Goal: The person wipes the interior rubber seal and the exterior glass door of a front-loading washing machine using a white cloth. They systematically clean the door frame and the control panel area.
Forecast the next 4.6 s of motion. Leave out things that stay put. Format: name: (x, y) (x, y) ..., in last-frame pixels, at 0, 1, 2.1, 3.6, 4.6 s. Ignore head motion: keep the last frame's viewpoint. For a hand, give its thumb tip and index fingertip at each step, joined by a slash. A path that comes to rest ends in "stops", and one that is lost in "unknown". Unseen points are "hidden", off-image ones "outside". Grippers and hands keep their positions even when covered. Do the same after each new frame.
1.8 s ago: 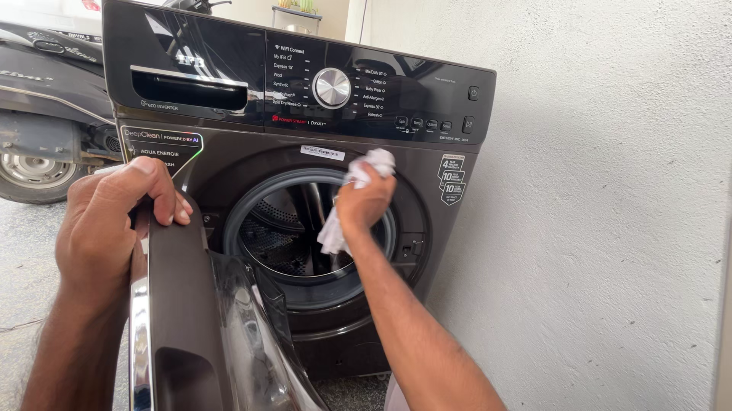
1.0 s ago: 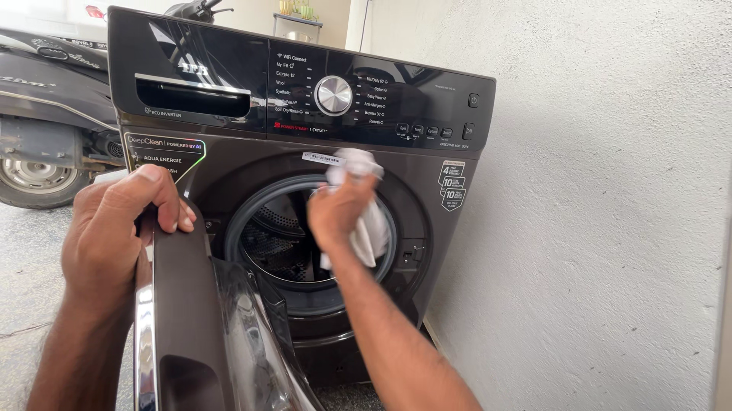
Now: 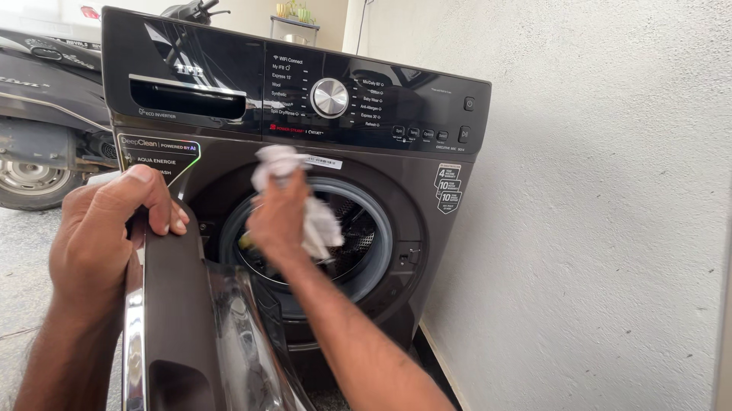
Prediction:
white cloth: (300, 200) (225, 200) (388, 262) (346, 211) (264, 218)
right hand: (262, 201)/(278, 171) (231, 226)/(216, 206) (411, 243)/(411, 234) (350, 189)/(354, 171) (275, 220)/(280, 195)

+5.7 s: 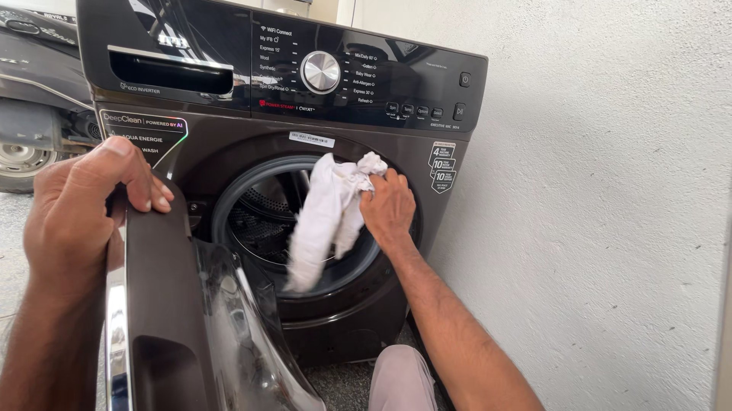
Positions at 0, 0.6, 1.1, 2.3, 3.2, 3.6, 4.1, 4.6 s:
white cloth: (328, 211) (380, 247) (384, 186) (382, 197) (371, 280) (372, 259) (329, 328) (259, 253)
right hand: (369, 193)/(373, 179) (399, 233)/(400, 232) (356, 136)/(401, 113) (400, 169)/(407, 151) (389, 258)/(401, 249) (396, 222)/(408, 220) (348, 296)/(358, 297) (275, 245)/(250, 261)

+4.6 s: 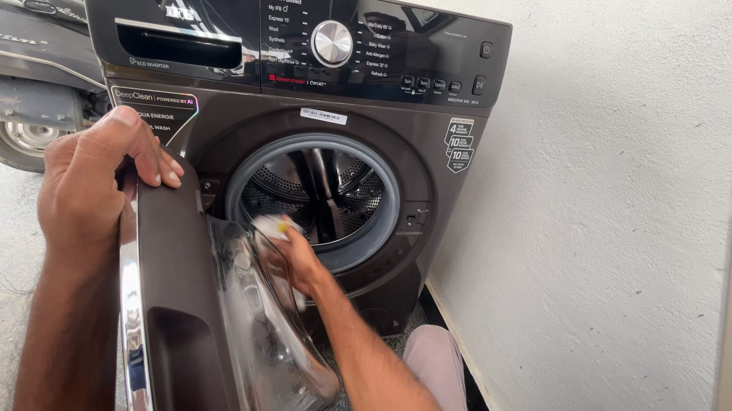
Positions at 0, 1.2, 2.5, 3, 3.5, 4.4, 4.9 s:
white cloth: (272, 232) (273, 243) (324, 402) (287, 403) (180, 322) (213, 303) (199, 283)
washing machine door: (208, 288) (205, 292) (206, 294) (208, 291) (191, 242) (170, 236) (154, 228)
right hand: (288, 224)/(263, 239) (277, 283)/(277, 244) outside outside/(178, 391) (184, 385)/(194, 287) (178, 404)/(191, 282) (181, 361)/(188, 244)

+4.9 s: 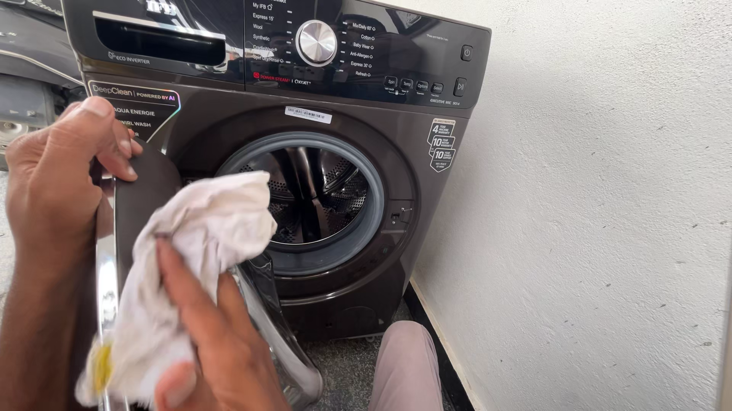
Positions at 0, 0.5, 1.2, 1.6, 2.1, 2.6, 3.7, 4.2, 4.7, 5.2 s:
white cloth: (189, 274) (222, 238) (244, 258) (226, 229) (292, 292) (243, 245) (271, 235) (268, 237) (296, 296) (252, 239)
washing machine door: (140, 223) (187, 290) (189, 287) (175, 286) (194, 288) (184, 291) (192, 291) (191, 290) (192, 288) (186, 295)
left hand: (90, 109)/(122, 173) (86, 109)/(121, 169) (89, 104)/(122, 172) (86, 107)/(121, 175) (88, 109)/(124, 173) (71, 101)/(120, 172) (84, 108)/(121, 178) (79, 108)/(103, 171) (82, 102)/(114, 173) (82, 109)/(107, 175)
right hand: (173, 347)/(175, 237) (170, 117)/(143, 136) (214, 197)/(203, 214) (226, 291)/(220, 253) (273, 262)/(274, 256) (223, 309)/(206, 244) (259, 250)/(268, 231) (263, 263)/(249, 238) (284, 285)/(274, 288) (240, 309)/(220, 263)

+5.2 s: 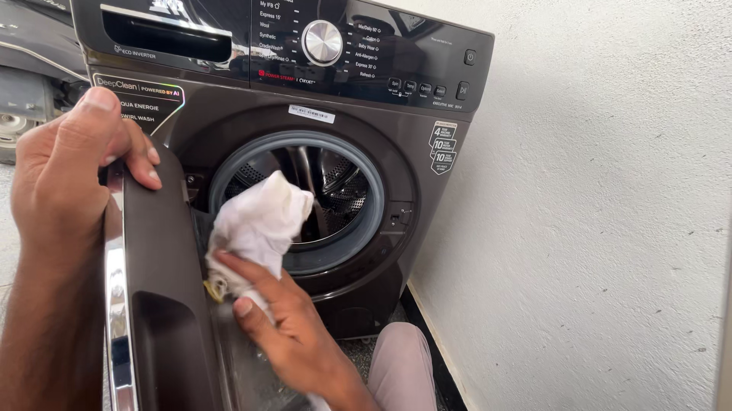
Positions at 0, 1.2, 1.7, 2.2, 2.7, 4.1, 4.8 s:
white cloth: (257, 234) (315, 380) (262, 218) (291, 264) (289, 302) (288, 255) (250, 259)
washing machine door: (191, 288) (206, 282) (201, 286) (195, 282) (198, 280) (198, 287) (187, 287)
left hand: (95, 99)/(117, 166) (111, 105)/(146, 164) (100, 103)/(125, 169) (100, 103)/(127, 173) (97, 103)/(122, 175) (95, 104)/(133, 175) (98, 104)/(142, 175)
right hand: (245, 303)/(224, 258) (287, 372)/(296, 337) (250, 225)/(236, 216) (278, 278)/(259, 273) (249, 214)/(244, 232) (268, 288)/(256, 274) (245, 299)/(242, 266)

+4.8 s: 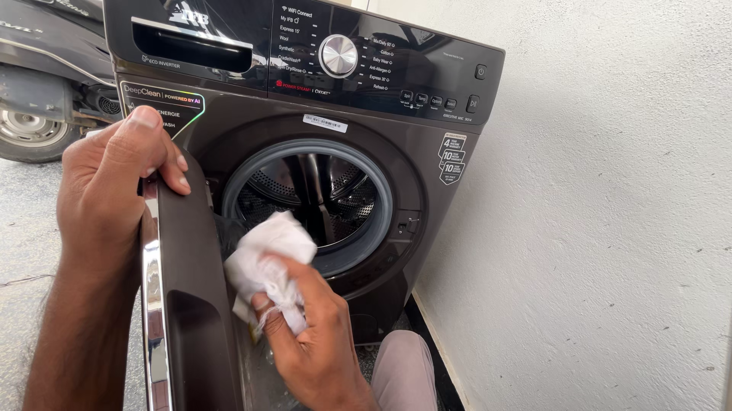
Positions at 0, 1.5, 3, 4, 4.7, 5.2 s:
white cloth: (269, 263) (287, 293) (295, 297) (278, 279) (265, 263) (240, 240)
left hand: (140, 115)/(174, 180) (141, 114)/(153, 184) (141, 121)/(159, 184) (137, 120)/(156, 186) (139, 120)/(159, 185) (140, 122)/(160, 178)
right hand: (263, 301)/(261, 269) (222, 206)/(218, 222) (287, 283)/(282, 268) (310, 277)/(268, 252) (257, 298)/(249, 251) (246, 274)/(226, 240)

